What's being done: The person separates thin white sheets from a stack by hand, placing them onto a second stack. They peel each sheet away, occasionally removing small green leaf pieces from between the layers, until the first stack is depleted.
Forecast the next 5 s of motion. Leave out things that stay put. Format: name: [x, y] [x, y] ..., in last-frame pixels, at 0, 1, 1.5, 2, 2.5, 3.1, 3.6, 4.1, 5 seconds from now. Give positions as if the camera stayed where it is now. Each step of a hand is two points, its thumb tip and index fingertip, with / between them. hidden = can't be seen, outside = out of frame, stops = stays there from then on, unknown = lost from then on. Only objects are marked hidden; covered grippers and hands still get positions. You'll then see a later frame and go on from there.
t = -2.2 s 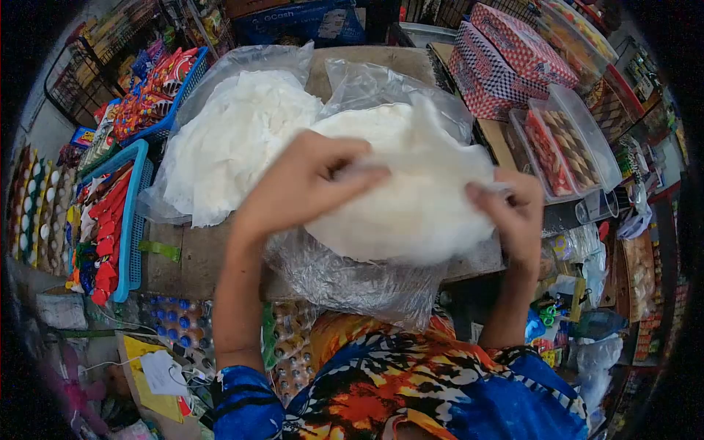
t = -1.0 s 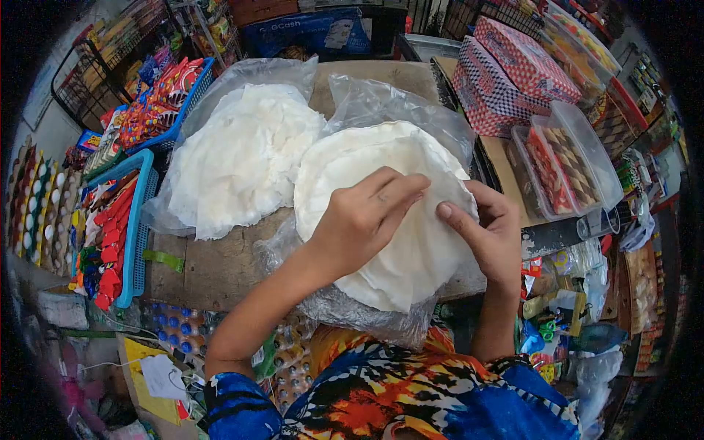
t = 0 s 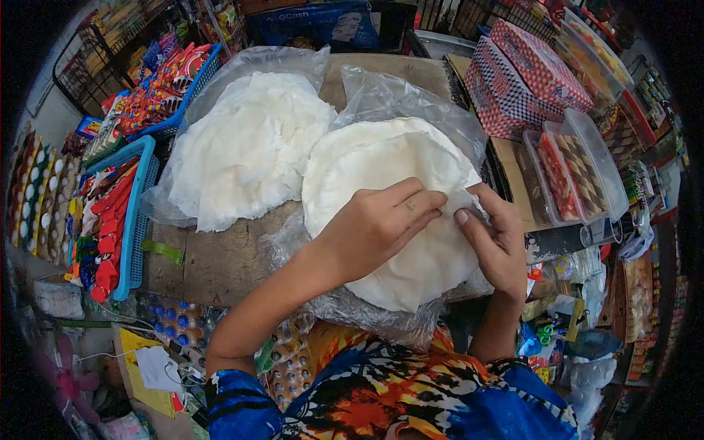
thin white round sheet: [416, 242] [412, 237] [417, 210] [417, 238] [431, 166] [447, 211] [359, 189] [359, 189] [374, 200]
thin white round sheet: hidden hidden hidden hidden [295, 129] [239, 161] [228, 146] [241, 143] [241, 143]
left hand: [430, 219]/[440, 200] [413, 201]/[401, 178] [406, 182]/[397, 176] [430, 202]/[417, 173] [251, 99]/[253, 93] [195, 91]/[223, 87] [194, 37]/[238, 32] [299, 125]/[290, 114] [402, 186]/[389, 178]
right hand: [458, 215]/[459, 202] [447, 207]/[445, 193] [496, 200]/[492, 190] [451, 195]/[444, 188] [543, 169]/[538, 157] [548, 109]/[502, 105] [379, 151]/[367, 122] [430, 139]/[427, 111] [428, 123]/[422, 107]

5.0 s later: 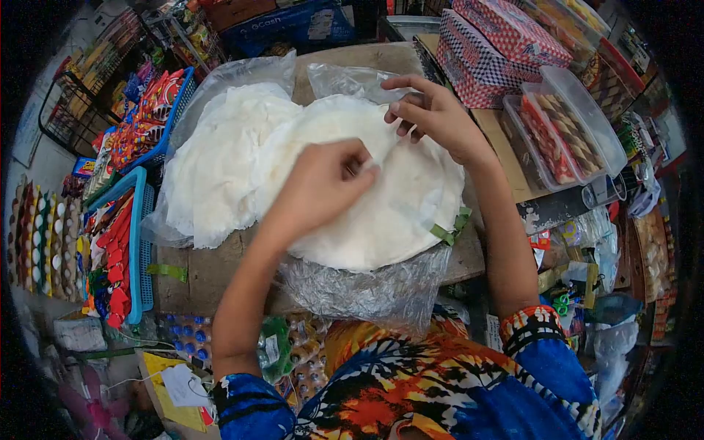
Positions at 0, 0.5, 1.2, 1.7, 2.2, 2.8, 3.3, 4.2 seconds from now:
thin white round sheet: [357, 192] [348, 198] [347, 195] [346, 197] [318, 161] [345, 197] [347, 173] [327, 139]
left hand: [375, 174]/[363, 168] [359, 165]/[356, 152] [360, 160]/[358, 130] [359, 164]/[361, 129] [288, 124]/[292, 98] [352, 154]/[355, 115] [331, 139]/[329, 110] [301, 108]/[303, 108]
right hand: [392, 106]/[386, 91] [351, 145]/[371, 166] [355, 146]/[371, 165] [362, 153]/[377, 169] [369, 129]/[385, 153] [348, 138]/[364, 169] [366, 139]/[369, 159] [386, 145]/[393, 161]

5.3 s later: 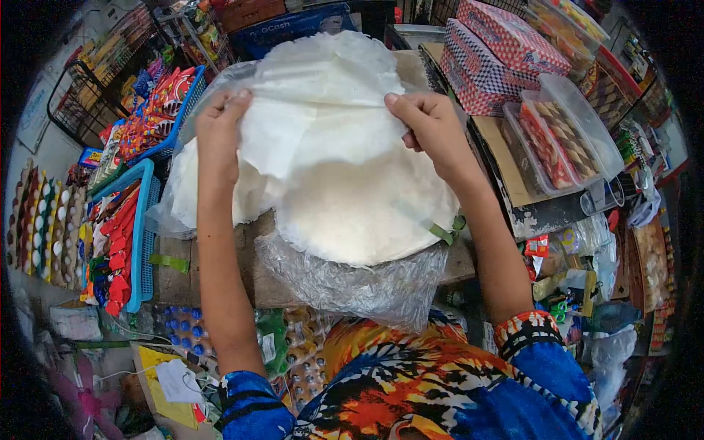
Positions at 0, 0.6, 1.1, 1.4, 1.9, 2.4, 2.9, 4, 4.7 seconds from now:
thin white round sheet: [321, 104] [352, 185] [353, 183] [347, 179] [343, 179] [347, 189] [351, 188] [359, 168] [361, 168]
left hand: [251, 91]/[257, 90] [341, 136]/[339, 109] [323, 125]/[328, 105] [304, 129]/[328, 111] [300, 124]/[327, 106] [331, 123]/[345, 129] [343, 131]/[350, 130] [322, 101]/[333, 100] [350, 127]/[342, 122]
right hand: [388, 97]/[397, 129] [373, 162]/[397, 180] [384, 157]/[405, 173] [381, 148]/[408, 166] [361, 124]/[354, 121] [348, 153]/[344, 135] [358, 136]/[360, 144] [399, 87]/[385, 91] [367, 113]/[362, 111]

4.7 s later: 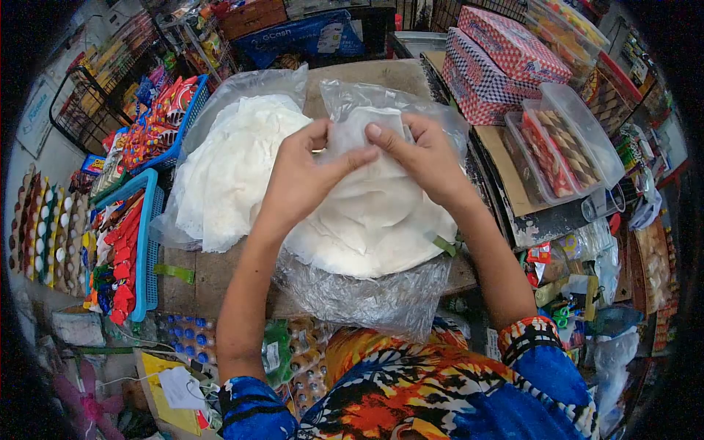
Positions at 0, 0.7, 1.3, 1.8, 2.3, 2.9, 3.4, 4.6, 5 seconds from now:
thin white round sheet: [365, 181] [354, 149] [380, 110] [432, 124] [229, 136] [241, 164] stops
thin white round sheet: hidden hidden [261, 131] [217, 158] [178, 208] hidden hidden hidden hidden
thin white round sheet: hidden hidden hidden [363, 200] [363, 200] [363, 200] [363, 200] [374, 210] [371, 206]
left hand: [355, 142]/[346, 136] [306, 112]/[316, 107] [206, 100]/[189, 112] [165, 117]/[181, 112] [167, 141]/[162, 142] [150, 157]/[148, 153] [309, 155]/[309, 134] [376, 187]/[372, 188] [356, 173]/[364, 157]
right hand: [372, 128]/[366, 125] [404, 105]/[388, 105] [457, 78]/[448, 77] [457, 64]/[441, 60] [178, 61]/[162, 64] [298, 89]/[296, 87] [385, 147]/[389, 132] [367, 156]/[377, 171] [374, 190]/[388, 197]

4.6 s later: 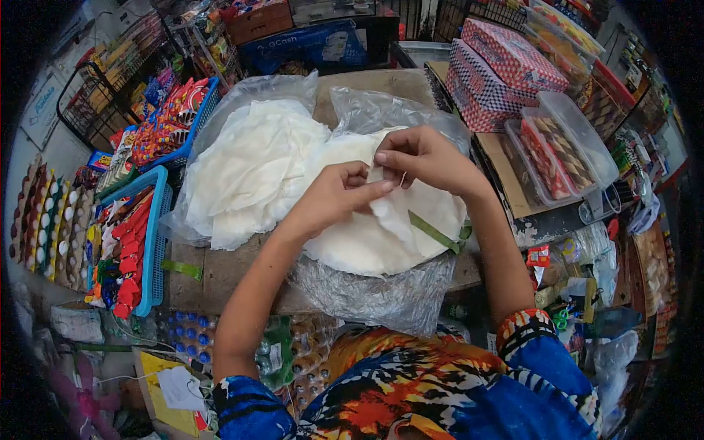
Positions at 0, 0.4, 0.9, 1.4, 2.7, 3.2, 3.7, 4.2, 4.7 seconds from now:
thin white round sheet: [383, 209] [380, 206] [382, 204] [382, 203] [381, 207] [383, 214] [377, 205] [373, 188] [378, 177]
left hand: [386, 186]/[381, 188] [368, 173]/[374, 159] [374, 197]/[380, 155] [371, 188]/[375, 159] [375, 185]/[370, 185] [374, 192]/[363, 189] [370, 165]/[368, 177] [365, 170]/[352, 190] [372, 180]/[362, 182]
right hand: [378, 158]/[387, 172] [384, 189]/[396, 197] [389, 179]/[403, 189] [391, 190]/[393, 200] [389, 179]/[392, 183] [370, 174]/[394, 192] [401, 169]/[418, 169] [403, 172]/[423, 172] [378, 154]/[399, 152]

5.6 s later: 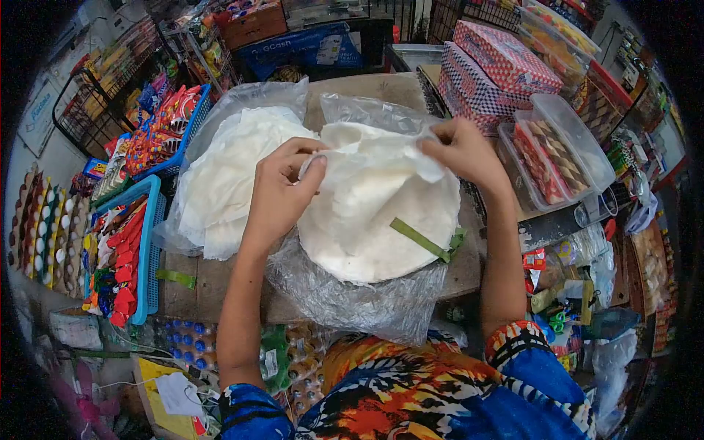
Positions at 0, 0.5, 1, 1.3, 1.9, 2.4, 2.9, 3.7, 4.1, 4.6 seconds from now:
thin white round sheet: [372, 174] [371, 187] [365, 206] [367, 209] [369, 214] [368, 213] [367, 200] [370, 202] stops
left hand: [325, 160]/[326, 168] [348, 188]/[350, 189] [357, 182]/[344, 150] [348, 175]/[344, 164] [349, 182]/[341, 172] [332, 178]/[323, 182] [322, 173]/[314, 181] [335, 182]/[323, 185] [336, 185]/[325, 186] [346, 172]/[331, 180]
right hand: [424, 147]/[430, 146] [383, 158]/[379, 147] [367, 165]/[374, 159] [366, 173]/[371, 166] [364, 183]/[368, 174] [375, 167]/[379, 160] [388, 143]/[390, 141] [368, 161]/[372, 144] [377, 153]/[375, 144] [374, 161]/[366, 150]

